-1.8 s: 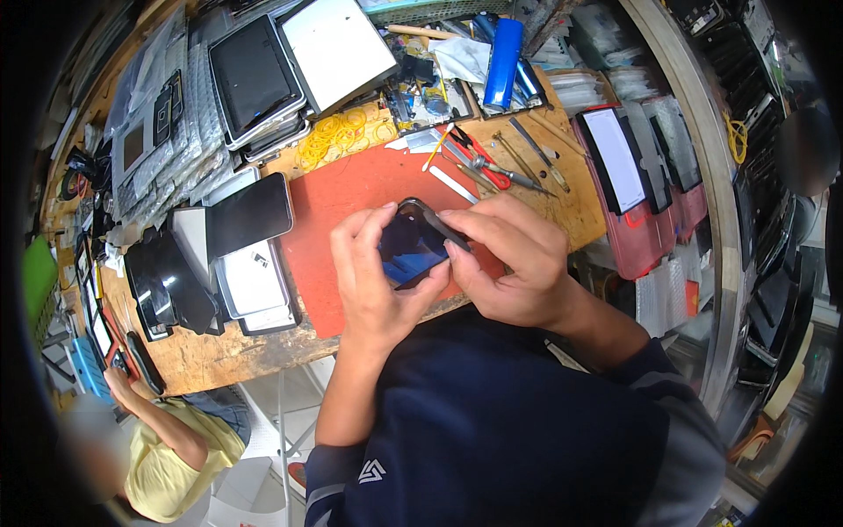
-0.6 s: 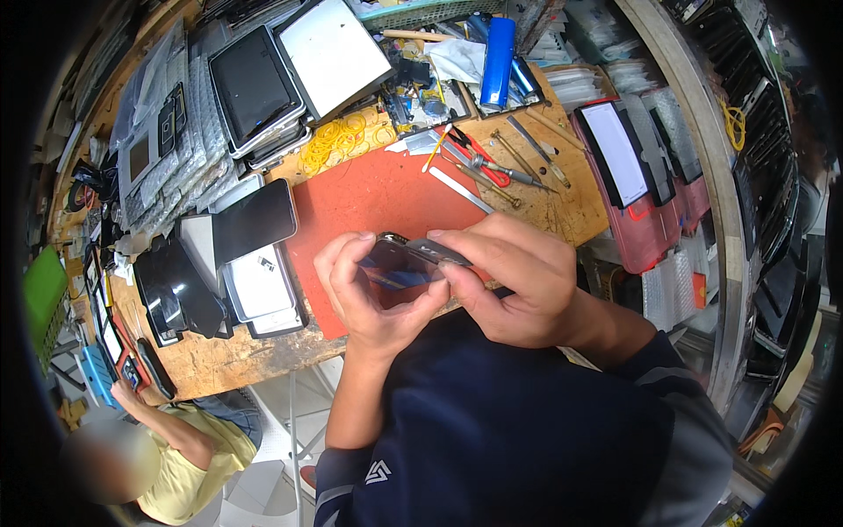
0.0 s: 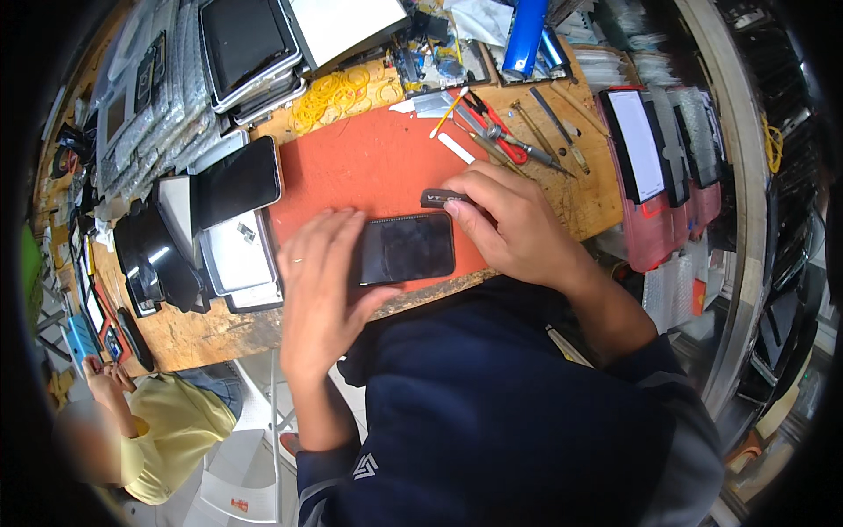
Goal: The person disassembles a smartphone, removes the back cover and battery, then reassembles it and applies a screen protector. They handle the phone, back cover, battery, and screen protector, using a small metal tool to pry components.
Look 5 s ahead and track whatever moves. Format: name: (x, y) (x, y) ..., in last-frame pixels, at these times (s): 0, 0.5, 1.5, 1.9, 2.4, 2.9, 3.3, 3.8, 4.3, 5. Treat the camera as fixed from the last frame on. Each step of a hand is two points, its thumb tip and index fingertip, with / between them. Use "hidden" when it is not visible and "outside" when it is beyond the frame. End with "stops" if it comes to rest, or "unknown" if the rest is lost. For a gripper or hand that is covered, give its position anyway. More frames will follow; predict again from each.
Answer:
black smartphone: (395, 249) (386, 260) (390, 272) (388, 270) (378, 267) (388, 249) (372, 229) (381, 216) (382, 221) (389, 243)
black VTECH pry blade: (443, 199) (417, 210) (418, 218) (406, 230) (380, 230) (479, 195) (423, 201) (433, 196) (407, 203) (435, 203)
left hand: (391, 292)/(360, 215) (374, 299)/(308, 238) (380, 315)/(304, 250) (381, 312)/(307, 247) (382, 308)/(314, 239) (398, 280)/(365, 210) (403, 238)/(337, 181) (407, 228)/(350, 163) (415, 227)/(358, 173) (408, 281)/(353, 218)
right hand: (451, 210)/(449, 195) (437, 219)/(428, 203) (439, 223)/(431, 208) (444, 236)/(425, 220) (414, 235)/(397, 221) (478, 206)/(475, 185) (430, 210)/(419, 187) (439, 209)/(429, 183) (440, 219)/(426, 185) (437, 217)/(437, 198)

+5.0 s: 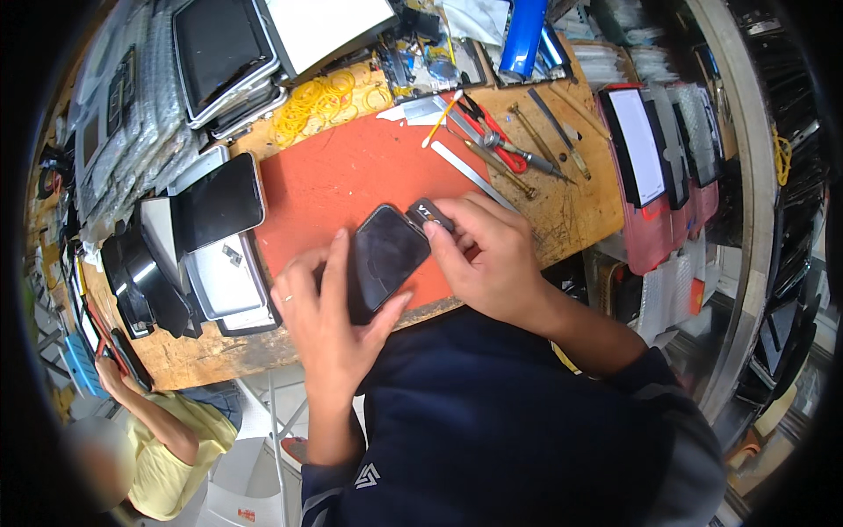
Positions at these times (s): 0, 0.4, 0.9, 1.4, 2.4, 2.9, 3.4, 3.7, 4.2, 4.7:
black smartphone: (382, 258) (378, 267) (379, 272) (377, 267) (380, 267) (380, 240) (378, 245) (379, 248) (319, 257) (314, 223)
black VTECH pry blade: (429, 216) (427, 226) (413, 228) (414, 226) (414, 228) (413, 214) (413, 214) (417, 215) (293, 229) (292, 180)
left hand: (403, 296)/(343, 234) (388, 307)/(334, 254) (397, 311)/(339, 260) (391, 305)/(337, 252) (394, 305)/(339, 251) (405, 253)/(343, 192) (417, 249)/(343, 204) (417, 250)/(347, 206) (370, 245)/(256, 202) (366, 210)/(262, 179)
right hand: (432, 231)/(431, 210) (430, 238)/(429, 217) (429, 247)/(420, 223) (421, 241)/(416, 212) (421, 241)/(418, 220) (420, 225)/(414, 201) (424, 231)/(412, 208) (424, 233)/(418, 209) (433, 42)/(432, 24) (471, 22)/(466, 14)

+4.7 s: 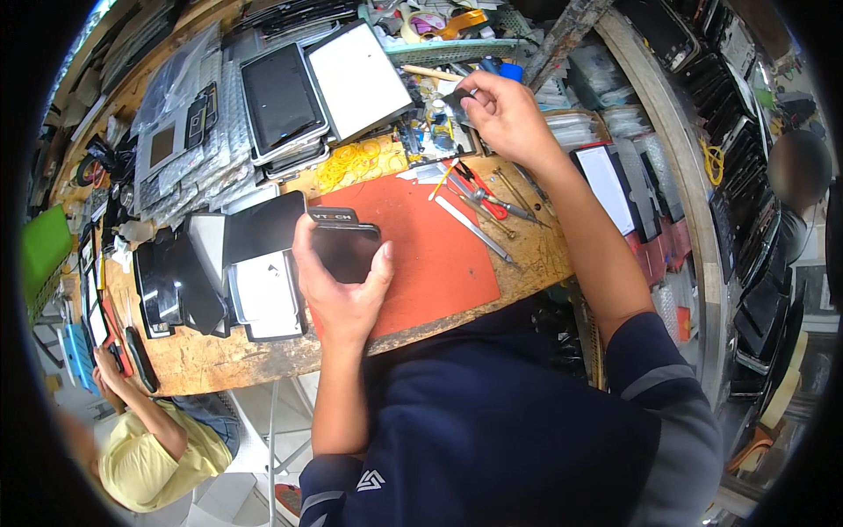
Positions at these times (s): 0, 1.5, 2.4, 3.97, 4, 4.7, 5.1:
black smartphone: (345, 250) (360, 253) (364, 247) (377, 244) (376, 244) (383, 240) (387, 240)
black VTECH pry blade: (332, 216) (352, 217) (359, 208) (384, 201) (383, 201) (394, 197) (399, 199)
small blue plastic pick: (456, 100) (378, 228) hidden (390, 224) (391, 224) (403, 219) (413, 219)
left hand: (385, 245)/(310, 212) (398, 251)/(321, 212) (399, 246)/(324, 206) (406, 247)/(346, 197) (406, 247)/(346, 197) (411, 248)/(356, 193) (414, 249)/(363, 192)
right hand: (465, 104)/(462, 98) (396, 226)/(381, 219) (402, 219)/(392, 210) (411, 224)/(399, 218) (412, 223)/(399, 219) (416, 218)/(408, 211) (422, 221)/(418, 212)

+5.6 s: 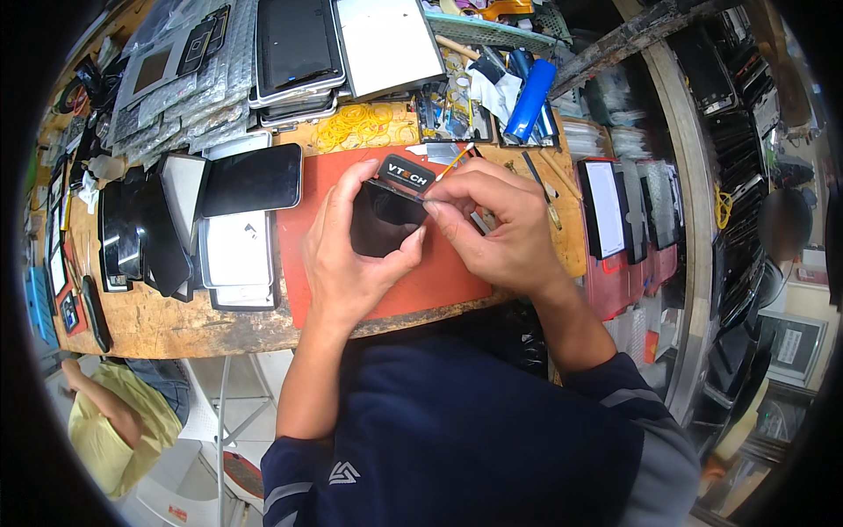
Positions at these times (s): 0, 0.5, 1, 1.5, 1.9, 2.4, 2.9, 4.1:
black smartphone: (386, 219) (390, 220) (380, 220) (373, 221) (366, 225) (361, 224) (353, 234) (349, 250)
black VTECH pry blade: (407, 175) (409, 178) (398, 175) (387, 172) (375, 174) (370, 173) (355, 182) (356, 209)
small blue plastic pick: (423, 200) (426, 202) (434, 208) (424, 198) (425, 209) (411, 200) (409, 226) (412, 277)
left hand: (411, 233)/(370, 163) (413, 234)/(375, 160) (410, 232)/(364, 163) (405, 227)/(358, 162) (399, 235)/(344, 167) (395, 232)/(340, 166) (394, 241)/(330, 169) (391, 255)/(326, 199)
right hand: (432, 206)/(434, 198) (433, 211)/(433, 202) (427, 218)/(427, 206) (416, 203)/(415, 201) (414, 216)/(413, 217) (412, 212)/(431, 218) (404, 234)/(418, 237) (418, 224)/(424, 201)

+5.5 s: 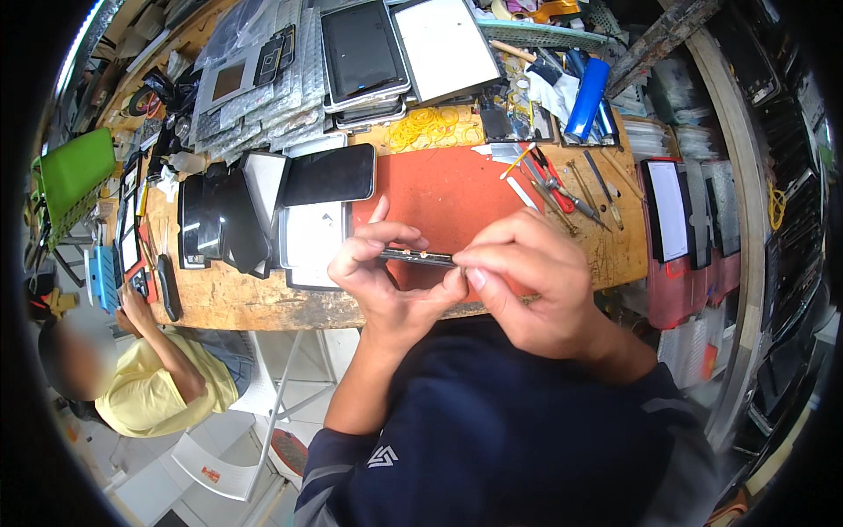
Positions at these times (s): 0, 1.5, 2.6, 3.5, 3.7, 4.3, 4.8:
black smartphone: (419, 260) (414, 253) (369, 245) (428, 252) (432, 251) (437, 251) (436, 244)
left hand: (474, 267)/(382, 244) (410, 234)/(391, 219) (308, 213)/(293, 216) (437, 257)/(417, 245) (438, 257)/(417, 246) (460, 253)/(433, 232) (474, 254)/(411, 156)
right hand: (480, 271)/(467, 255) (454, 278)/(453, 251) (438, 281)/(438, 279) (462, 260)/(453, 251) (464, 260)/(457, 253) (463, 255)/(460, 244) (465, 227)/(463, 216)

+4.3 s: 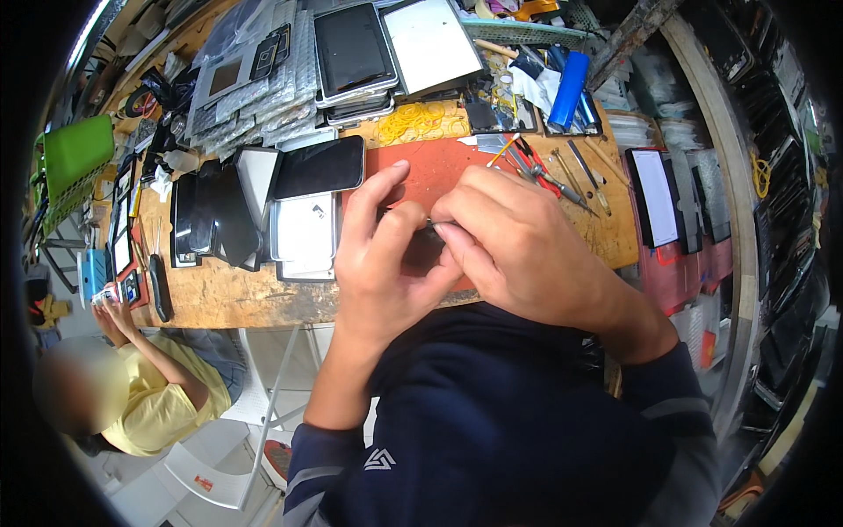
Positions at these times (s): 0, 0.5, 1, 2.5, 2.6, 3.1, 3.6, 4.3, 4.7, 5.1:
black smartphone: (425, 235) (424, 227) (446, 238) (451, 258) (453, 258) (452, 258) (454, 259) (448, 260) (437, 258) (434, 258)
left hand: (449, 237)/(421, 213) (463, 238)/(399, 138) (472, 224)/(474, 202) (443, 296)/(438, 227) (440, 294)/(439, 228) (439, 292)/(435, 230) (444, 294)/(437, 232) (429, 299)/(430, 228) (397, 299)/(405, 225) (397, 302)/(381, 217)
right hand: (451, 233)/(448, 221) (453, 207)/(450, 194) (471, 200)/(474, 193) (489, 225)/(493, 227) (489, 224)/(492, 225) (493, 233)/(498, 232) (489, 225)/(490, 227) (540, 234)/(531, 226) (538, 244)/(535, 236) (505, 267)/(504, 252)

